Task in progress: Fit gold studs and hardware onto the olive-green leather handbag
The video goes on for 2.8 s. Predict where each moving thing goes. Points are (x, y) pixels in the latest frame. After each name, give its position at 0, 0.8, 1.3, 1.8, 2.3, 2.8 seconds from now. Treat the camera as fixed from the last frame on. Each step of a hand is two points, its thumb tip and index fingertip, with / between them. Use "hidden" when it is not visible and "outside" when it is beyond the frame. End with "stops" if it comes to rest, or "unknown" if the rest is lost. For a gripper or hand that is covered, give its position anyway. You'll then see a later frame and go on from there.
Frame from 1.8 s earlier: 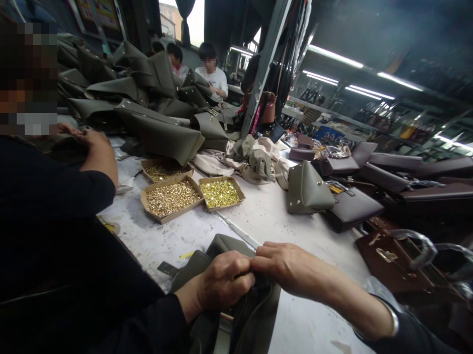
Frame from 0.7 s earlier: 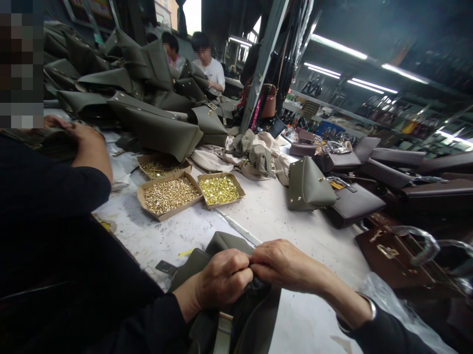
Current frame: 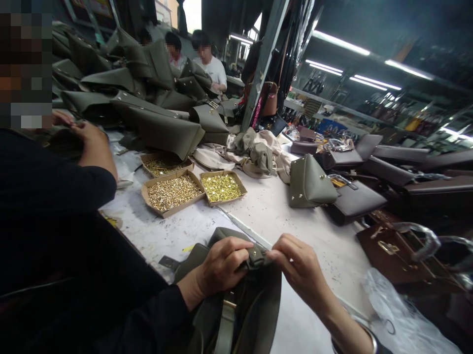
olive-green leather handbag: (238, 300) (218, 283) (233, 242) (282, 304) (262, 296) (242, 283)
left hand: (248, 263)/(250, 260) (210, 203)/(219, 187) (201, 211)/(208, 195) (242, 316)/(226, 326) (264, 242)/(261, 240) (246, 230)/(252, 234)
right hand: (264, 260)/(273, 270) outside/(221, 285) (285, 245)/(275, 223) (334, 218)/(303, 214) (311, 210)/(286, 201) (306, 209)/(280, 201)

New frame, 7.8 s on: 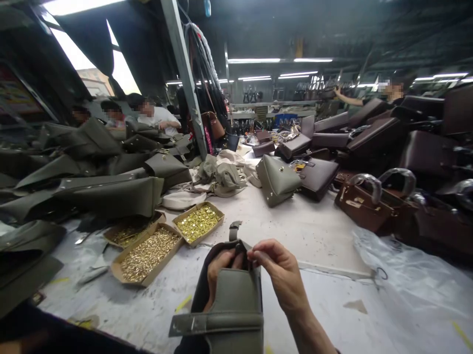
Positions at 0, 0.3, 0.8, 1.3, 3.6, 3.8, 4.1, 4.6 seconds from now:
olive-green leather handbag: hidden (233, 301) (246, 300) (250, 301) (238, 311) (258, 307) (254, 317) (255, 304)
right hand: (253, 252)/(254, 252) (252, 253)/(254, 252) (252, 257)/(256, 259) (254, 256)/(258, 258) (255, 290)/(253, 300) (264, 290)/(258, 295) (255, 283)/(254, 289) (248, 262)/(246, 269)

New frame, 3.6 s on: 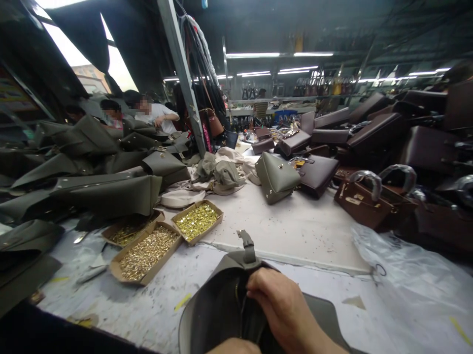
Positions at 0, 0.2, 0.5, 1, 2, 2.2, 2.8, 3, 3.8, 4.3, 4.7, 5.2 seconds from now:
olive-green leather handbag: (236, 310) (256, 306) (253, 316) (253, 303) (248, 314) (250, 314) (244, 312) (245, 307) (235, 310) (242, 309) stops
right hand: (254, 289)/(252, 299) (263, 288)/(257, 294) (254, 282)/(252, 289) (247, 261)/(245, 268) (244, 265)/(242, 267) (244, 264)/(243, 268) (244, 261)/(239, 265) (244, 259)/(239, 259) (246, 261)/(235, 261) (247, 256)/(241, 259) stops

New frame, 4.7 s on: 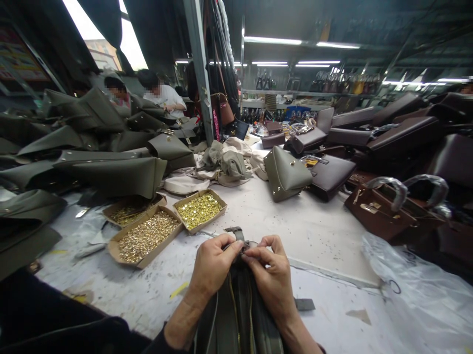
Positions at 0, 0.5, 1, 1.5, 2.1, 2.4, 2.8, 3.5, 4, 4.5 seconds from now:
olive-green leather handbag: (239, 309) (239, 308) (239, 308) (241, 307) (243, 307) (244, 307) (243, 311) (242, 313) (246, 317) (247, 317)
left hand: (241, 242)/(238, 255) (242, 242)/(239, 255) (241, 243)/(239, 254) (242, 244)/(242, 253) (244, 244)/(242, 253) (245, 246)/(244, 253) (242, 251)/(243, 247) (237, 248)/(239, 245) (234, 260)/(241, 252) (228, 273)/(237, 266)
right hand: (248, 255)/(244, 256) (249, 255)/(244, 256) (249, 255)/(244, 255) (249, 255)/(245, 257) (250, 252)/(254, 255) (252, 251)/(254, 249) (247, 250)/(248, 245) (242, 247)/(246, 240) (243, 257)/(241, 250) (244, 271)/(240, 271)

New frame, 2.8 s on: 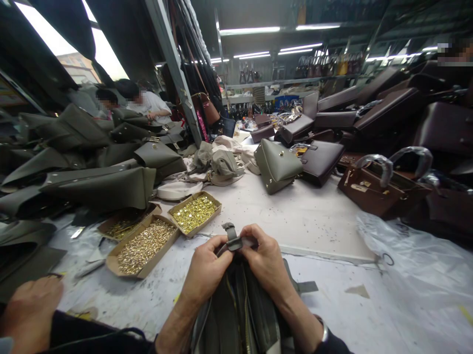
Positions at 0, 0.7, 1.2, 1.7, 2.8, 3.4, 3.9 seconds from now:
olive-green leather handbag: (241, 305) (241, 307) (244, 310) (244, 310) (240, 281) hidden hidden
left hand: (235, 248)/(238, 243) (231, 245)/(234, 242) (229, 257)/(235, 249) (224, 271)/(231, 264) (231, 288)/(231, 276) outside/(23, 306) (45, 289)/(27, 315)
right hand: (241, 246)/(240, 241) (235, 244)/(240, 236) (236, 254)/(234, 247) (238, 266)/(234, 268) unknown

